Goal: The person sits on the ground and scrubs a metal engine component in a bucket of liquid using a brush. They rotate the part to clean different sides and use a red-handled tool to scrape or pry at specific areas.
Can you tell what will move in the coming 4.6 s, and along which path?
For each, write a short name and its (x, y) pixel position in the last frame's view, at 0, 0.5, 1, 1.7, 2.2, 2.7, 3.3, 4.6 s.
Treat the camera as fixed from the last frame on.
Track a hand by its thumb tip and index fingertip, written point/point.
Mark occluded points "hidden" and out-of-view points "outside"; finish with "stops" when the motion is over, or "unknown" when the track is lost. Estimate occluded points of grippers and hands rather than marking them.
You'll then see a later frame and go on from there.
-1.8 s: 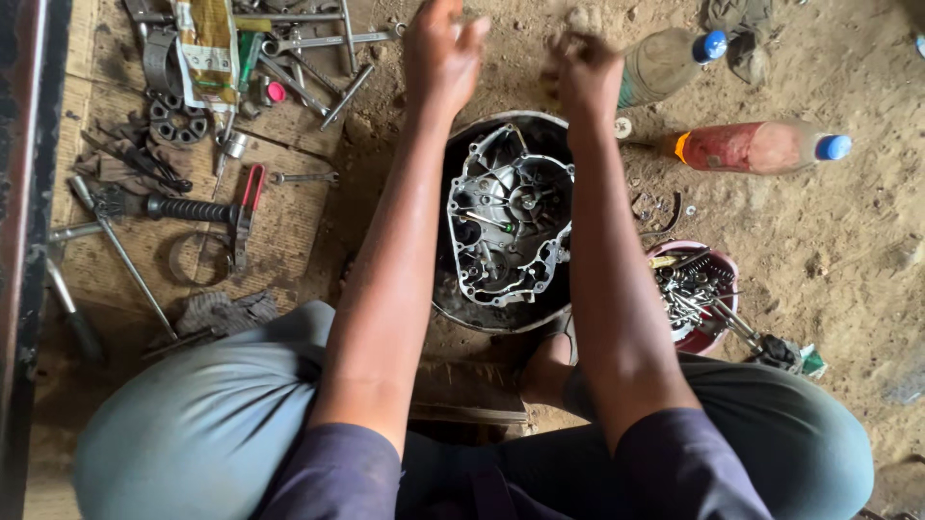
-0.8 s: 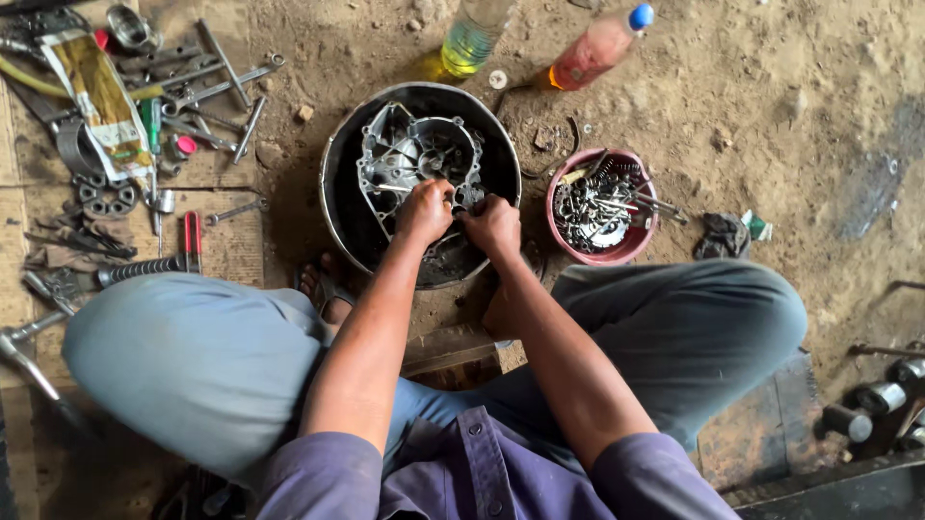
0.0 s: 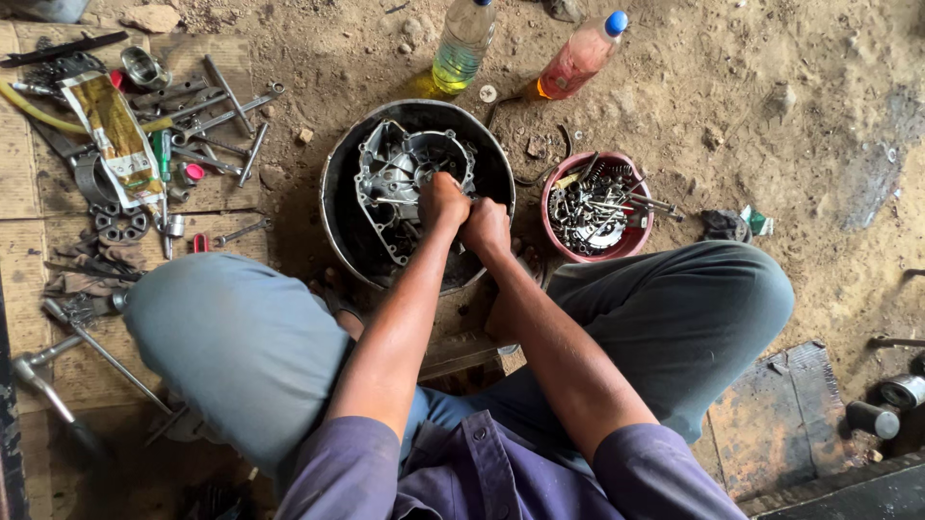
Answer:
right hand: (464, 216)/(471, 213) (462, 215)/(472, 214) (473, 216)/(474, 215) (468, 213)/(483, 215) (467, 211)/(477, 211) (524, 144)/(517, 145) (466, 197)/(475, 184) (499, 167)/(504, 158)

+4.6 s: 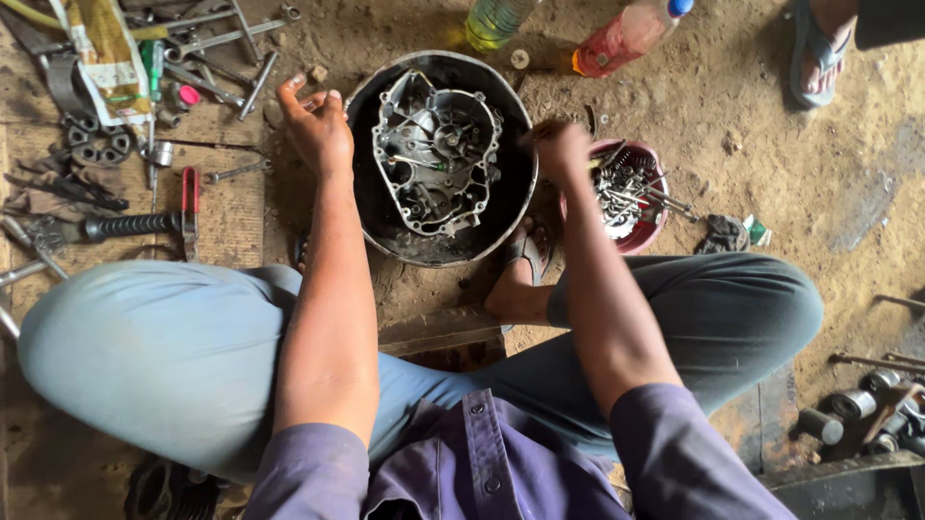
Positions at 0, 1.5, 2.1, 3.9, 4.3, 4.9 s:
left hand: (334, 97)/(303, 80) (375, 84)/(356, 69) (429, 91)/(433, 91) unknown
right hand: (530, 143)/(535, 133) (501, 127)/(505, 124) (478, 99)/(475, 89) (437, 89)/(450, 84) (429, 89)/(439, 85) (434, 6)/outside

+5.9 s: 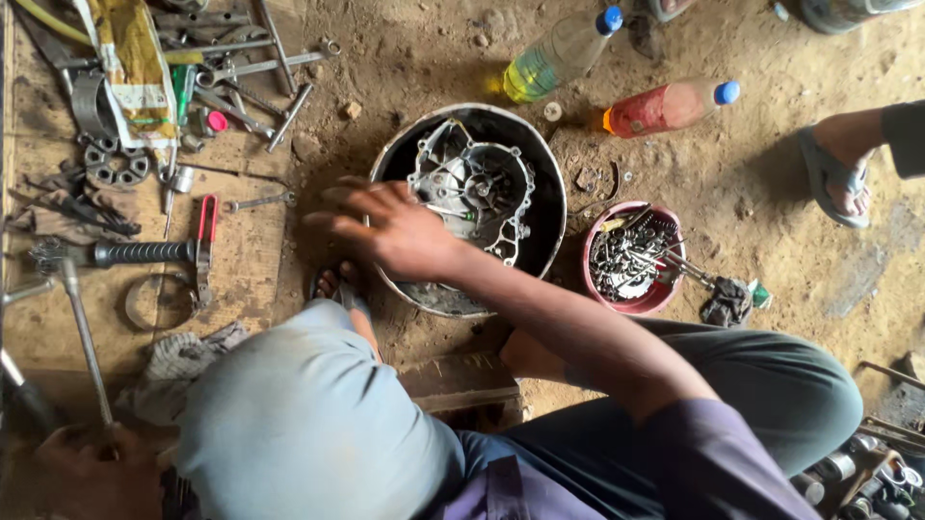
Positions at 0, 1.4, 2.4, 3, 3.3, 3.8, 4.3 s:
metal engine casing: (471, 191) (473, 208) stops
T-shaped rebar hammer: (87, 339) (512, 165) (516, 169) (570, 135) (621, 97) (606, 98) (600, 100)
left hand: (114, 438)/(81, 449) (427, 258)/(429, 210) (426, 258)/(431, 213) (476, 151)/(486, 145) (470, 143)/(494, 144) (468, 123)/(490, 134) (482, 169)/(488, 166)
right hand: (364, 255)/(317, 217) (544, 235)/(536, 196) (550, 230)/(539, 194) (611, 213)/(598, 175) (653, 196)/(649, 151) (639, 201)/(629, 163) (636, 201)/(625, 160)

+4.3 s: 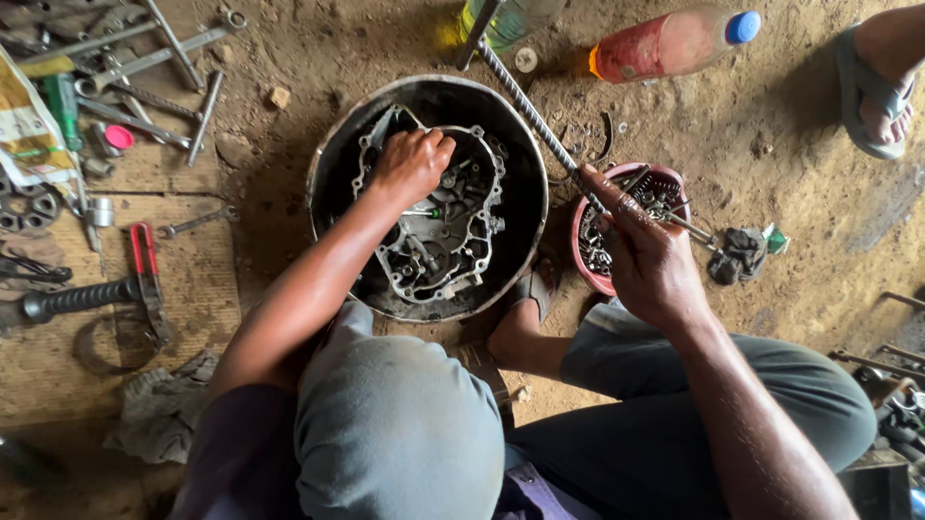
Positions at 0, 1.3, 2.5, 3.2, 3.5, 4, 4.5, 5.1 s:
T-shaped rebar hammer: (538, 123) (521, 156) (556, 161) (590, 181) (556, 246) (541, 269) (586, 245) (607, 230)
left hand: (436, 154)/(443, 148) (446, 221)/(424, 163) (409, 116)/(388, 81) (441, 242)/(429, 179) (441, 238)/(429, 177) (443, 234)/(431, 173) (434, 235)/(435, 178) (289, 182)/(264, 131)
right hand: (608, 223)/(591, 173) (578, 232)/(563, 192) (607, 253)/(595, 210) (627, 276)/(617, 265) (611, 330)/(602, 290) (601, 357)/(585, 310) (617, 341)/(607, 310) (640, 334)/(634, 295)

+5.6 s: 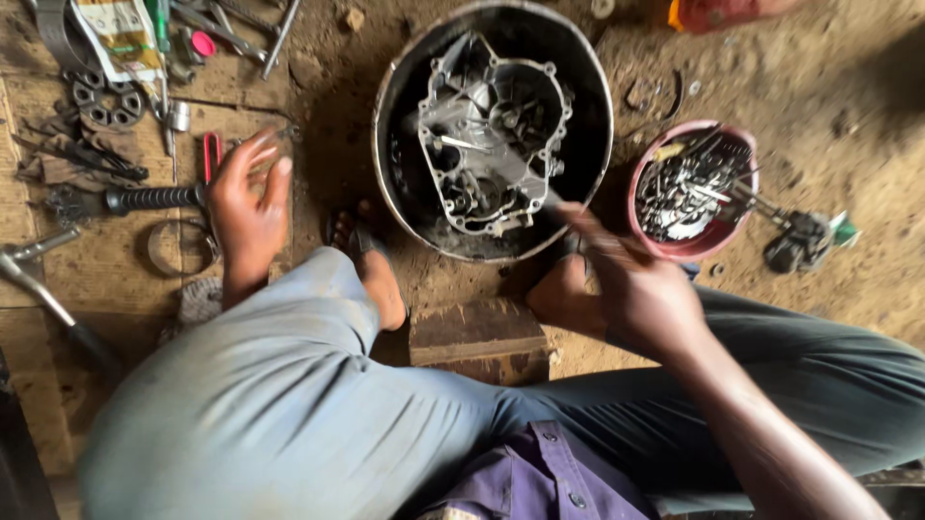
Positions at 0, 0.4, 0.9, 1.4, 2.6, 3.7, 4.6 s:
metal engine casing: (493, 137) (493, 137) (493, 137) (491, 148) (505, 152) (392, 105) (433, 114)
T-shaped rebar hammer: (517, 173) (185, 276) (100, 259) (145, 402) hidden hidden hidden
black-handled blue brush: hidden hidden hidden hidden hidden (494, 144) (508, 162)
left hand: (281, 162)/(268, 132) (214, 282)/(205, 257) (213, 294)/(215, 278) (57, 453)/(43, 440) (562, 132)/(550, 117) (360, 71)/(381, 56) (413, 98)/(423, 88)
right hand: (603, 271)/(578, 218) (267, 263)/(225, 238) (607, 117)/(606, 105) (515, 190)/(525, 184) (477, 244)/(544, 210) (501, 211)/(481, 188) (501, 205)/(505, 197)

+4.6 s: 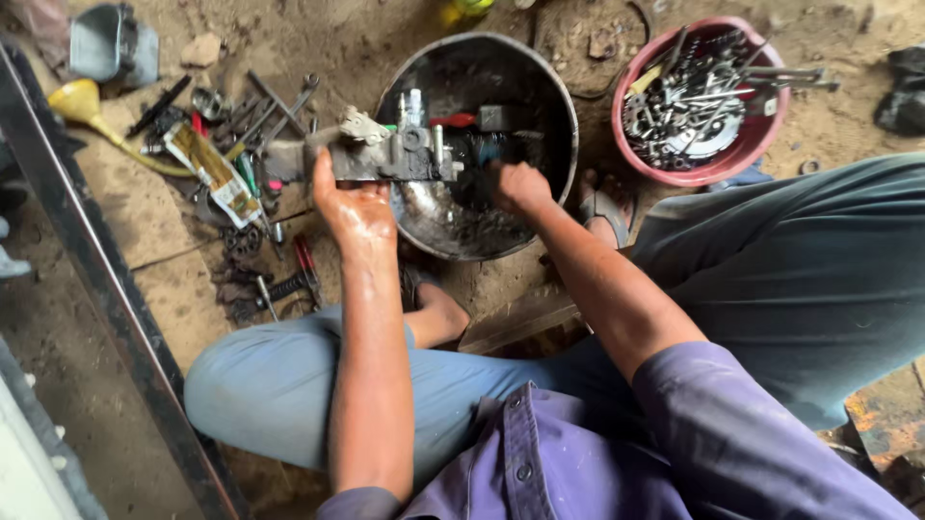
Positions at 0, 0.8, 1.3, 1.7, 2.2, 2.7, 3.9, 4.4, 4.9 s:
metal engine casing: (369, 153) (429, 139) (418, 130) (414, 135) (425, 134) (374, 147) (362, 143) stops
black-handled blue brush: (491, 159) (526, 147) (541, 153) (524, 179) (509, 173) (505, 182) (497, 145) (508, 185) (520, 142)
left hand: (317, 152)/(334, 141) (400, 133)/(408, 124) (389, 126)/(400, 119) (385, 130)/(396, 122) (389, 134)/(396, 125) (344, 145)/(353, 137) (314, 143)/(329, 135) (309, 147)/(325, 139) (305, 143)/(324, 137)
right hand: (500, 197)/(505, 189) (511, 179)/(511, 165) (526, 147)/(519, 145) (504, 175)/(509, 167) (506, 180)/(499, 165) (505, 186)/(499, 172) (465, 166)/(462, 164) (498, 205)/(489, 191) (510, 147)/(505, 146)

